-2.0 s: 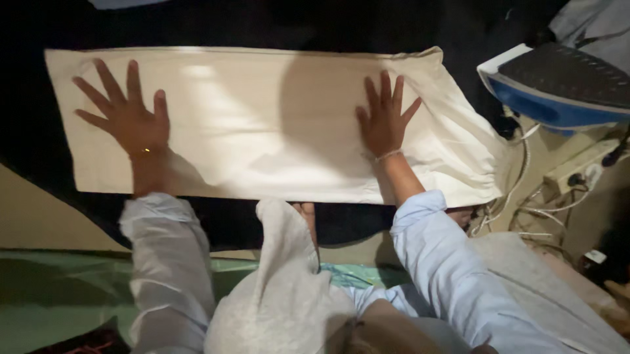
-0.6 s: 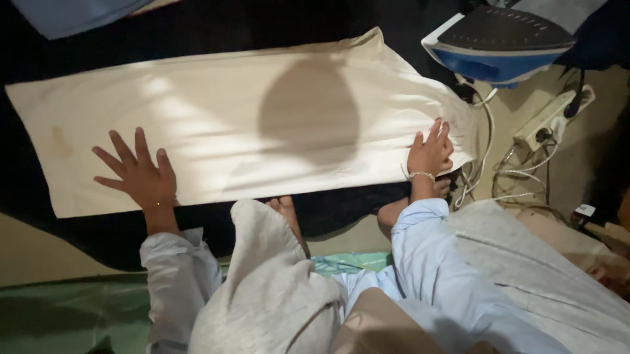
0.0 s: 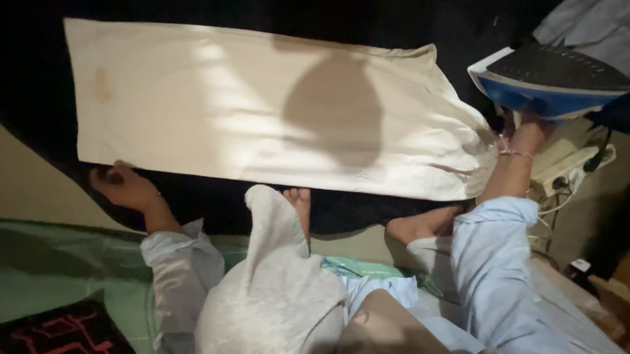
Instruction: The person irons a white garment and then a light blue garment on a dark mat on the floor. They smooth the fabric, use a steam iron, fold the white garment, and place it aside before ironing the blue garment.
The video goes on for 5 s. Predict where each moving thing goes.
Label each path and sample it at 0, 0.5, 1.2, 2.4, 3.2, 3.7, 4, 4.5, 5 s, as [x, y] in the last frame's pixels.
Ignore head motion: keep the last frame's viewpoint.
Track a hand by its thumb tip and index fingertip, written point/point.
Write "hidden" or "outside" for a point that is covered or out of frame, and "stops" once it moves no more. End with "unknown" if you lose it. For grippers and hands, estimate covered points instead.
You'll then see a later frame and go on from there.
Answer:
blue and white steam iron: [546, 85] [429, 92] [315, 150] [322, 140] [372, 103] [337, 96] [295, 78] [248, 71] [236, 70]
white trousers: [276, 108] [257, 106] [258, 109] [266, 107] [266, 107] [266, 107] [266, 107] [266, 107] [259, 104]
left hand: [116, 164]/[94, 168] [119, 155]/[118, 152] [110, 159]/[84, 151] [236, 135]/[214, 103] [296, 117]/[289, 83] [254, 83]/[251, 51] [219, 70]/[212, 36] [91, 58]/[56, 35] [59, 47]/[52, 48]
right hand: [520, 108]/[545, 102] [434, 110]/[457, 92] [316, 168]/[317, 149] [327, 155]/[329, 138] [383, 111]/[391, 92] [347, 107]/[348, 83] [307, 91]/[307, 74] [257, 74]/[250, 50] [261, 96]/[258, 69]

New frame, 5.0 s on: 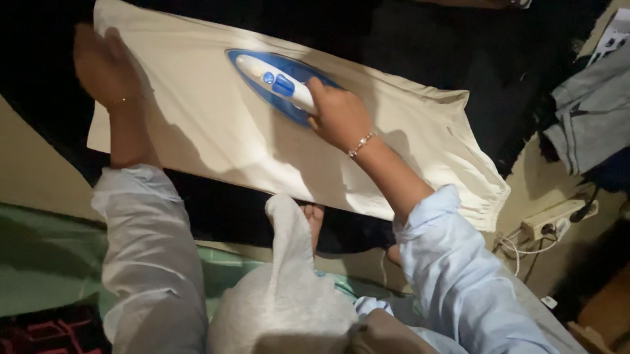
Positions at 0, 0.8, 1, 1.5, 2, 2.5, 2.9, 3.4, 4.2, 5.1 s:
blue and white steam iron: [285, 87] [220, 66] [223, 63] [244, 53] [244, 53] [244, 53] [244, 53] [244, 53] [244, 34] [280, 43]
white trousers: [290, 118] [301, 109] [301, 109] [301, 109] [301, 109] [301, 109] [301, 109] [304, 108] [279, 88] [279, 88]
left hand: [111, 37]/[103, 37] [200, 95]/[172, 69] [202, 89]/[173, 63] [208, 76]/[178, 52] [204, 74]/[176, 49] [203, 77]/[176, 56] [207, 78]/[179, 54] [212, 75]/[188, 49] [178, 119]/[143, 107] [177, 123]/[148, 110]
right hand: [309, 116]/[313, 91] [247, 85]/[235, 54] [258, 81]/[242, 50] [433, 187]/[438, 182] [479, 209]/[488, 200] [475, 188]/[482, 189] [506, 149]/[517, 139] [496, 212]/[491, 203] [283, 60]/[278, 24] [291, 52]/[297, 25]

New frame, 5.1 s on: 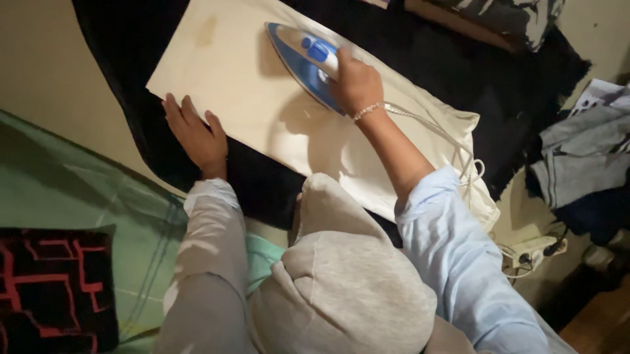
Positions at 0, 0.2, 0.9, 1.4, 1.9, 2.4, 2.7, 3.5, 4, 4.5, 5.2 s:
blue and white steam iron: [315, 67] [352, 82] [338, 94] [340, 91] [382, 117] [319, 98] [318, 126] [356, 107] [348, 120] [337, 143] [402, 134]
left hand: [208, 114]/[185, 96] [204, 110]/[184, 98] [249, 47]/[244, 18] [249, 49]/[247, 16] [247, 51]/[246, 16] [247, 49]/[246, 20] [250, 46]/[246, 17] [247, 47]/[245, 16] [251, 45]/[245, 14] [245, 46]/[241, 15] [344, 113]/[350, 84]
right hand: [328, 76]/[339, 56] [369, 98]/[377, 79] [360, 113]/[370, 94] [364, 112]/[373, 88] [397, 131]/[407, 117] [344, 116]/[349, 100] [344, 142]/[342, 130] [379, 129]/[390, 115] [372, 142]/[377, 125] [361, 163]/[362, 151] [417, 152]/[431, 143]

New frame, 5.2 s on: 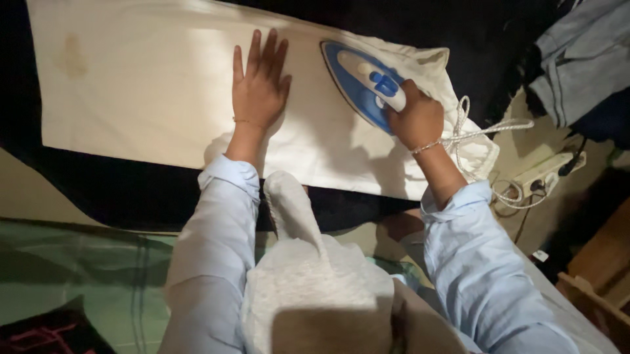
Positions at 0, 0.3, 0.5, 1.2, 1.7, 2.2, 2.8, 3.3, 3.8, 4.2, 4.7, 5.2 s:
blue and white steam iron: [366, 84] [376, 87] [368, 114] [375, 136] [391, 115] [356, 161] [342, 174] [312, 171] [307, 155] [314, 164] [338, 166] [297, 150]
white trousers: [251, 94] [251, 94] [251, 94] [251, 94] [251, 94] [270, 85] [261, 91] [260, 88] [265, 87] stops
left hand: [288, 77]/[284, 40] [290, 78]/[287, 40] [289, 79]/[287, 41] [288, 78]/[287, 39] [284, 78]/[282, 41] [182, 146]/[161, 146] [153, 135]/[137, 135] [105, 132]/[92, 128] [111, 128]/[97, 116] [114, 128]/[100, 115] [110, 127]/[99, 115] [108, 128]/[93, 115]
right hand: [386, 104]/[400, 89] [393, 107]/[407, 91] [384, 132]/[391, 114] [395, 155]/[399, 140] [404, 130]/[419, 120] [383, 178]/[383, 165] [365, 185]/[363, 179] [336, 181]/[333, 175] [333, 168]/[331, 159] [341, 177]/[339, 168] [362, 176]/[363, 170] [324, 159]/[321, 155]

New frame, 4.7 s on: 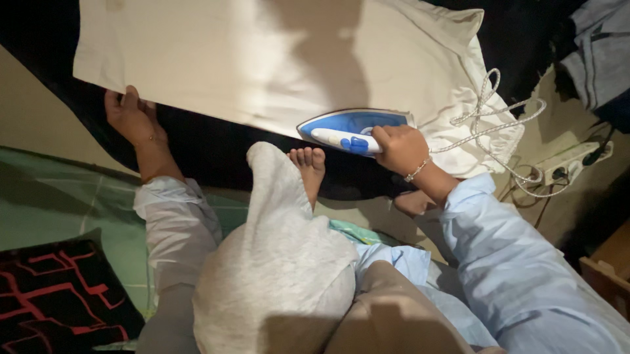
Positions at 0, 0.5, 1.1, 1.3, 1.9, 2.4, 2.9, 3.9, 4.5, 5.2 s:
blue and white steam iron: [352, 134] [310, 114] [331, 73] [338, 83] [372, 101] [377, 117] [385, 136] [380, 102] [370, 106] [337, 104]
right hand: [377, 145]/[378, 137] [338, 125]/[334, 119] [363, 91]/[363, 75] [366, 103]/[366, 86] [391, 117]/[398, 103] [401, 131]/[404, 120] [409, 150]/[404, 141] [396, 126]/[406, 106] [375, 99]/[377, 103] [354, 106]/[352, 96]

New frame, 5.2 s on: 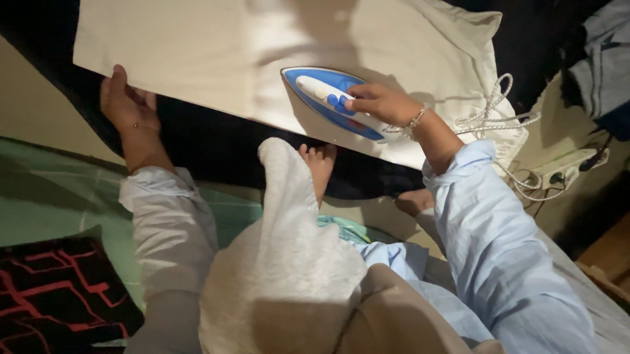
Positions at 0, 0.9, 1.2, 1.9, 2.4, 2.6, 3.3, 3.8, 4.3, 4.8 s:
blue and white steam iron: [333, 100] [326, 99] [328, 101] [351, 106] [339, 114] [344, 111] [407, 110] [406, 93] [346, 86] [251, 65]
white trousers: [287, 49] [286, 50] [287, 52] [275, 50] [276, 52] [276, 54] [277, 51] [277, 49] [275, 44] [276, 43]
right hand: [350, 103]/[349, 93] [340, 99]/[345, 107] [336, 113]/[345, 109] [358, 122]/[367, 121] [350, 133]/[353, 128] [346, 134]/[356, 127] [413, 126]/[421, 128] [413, 109]/[417, 110] [354, 117]/[365, 96] [254, 90]/[264, 70]

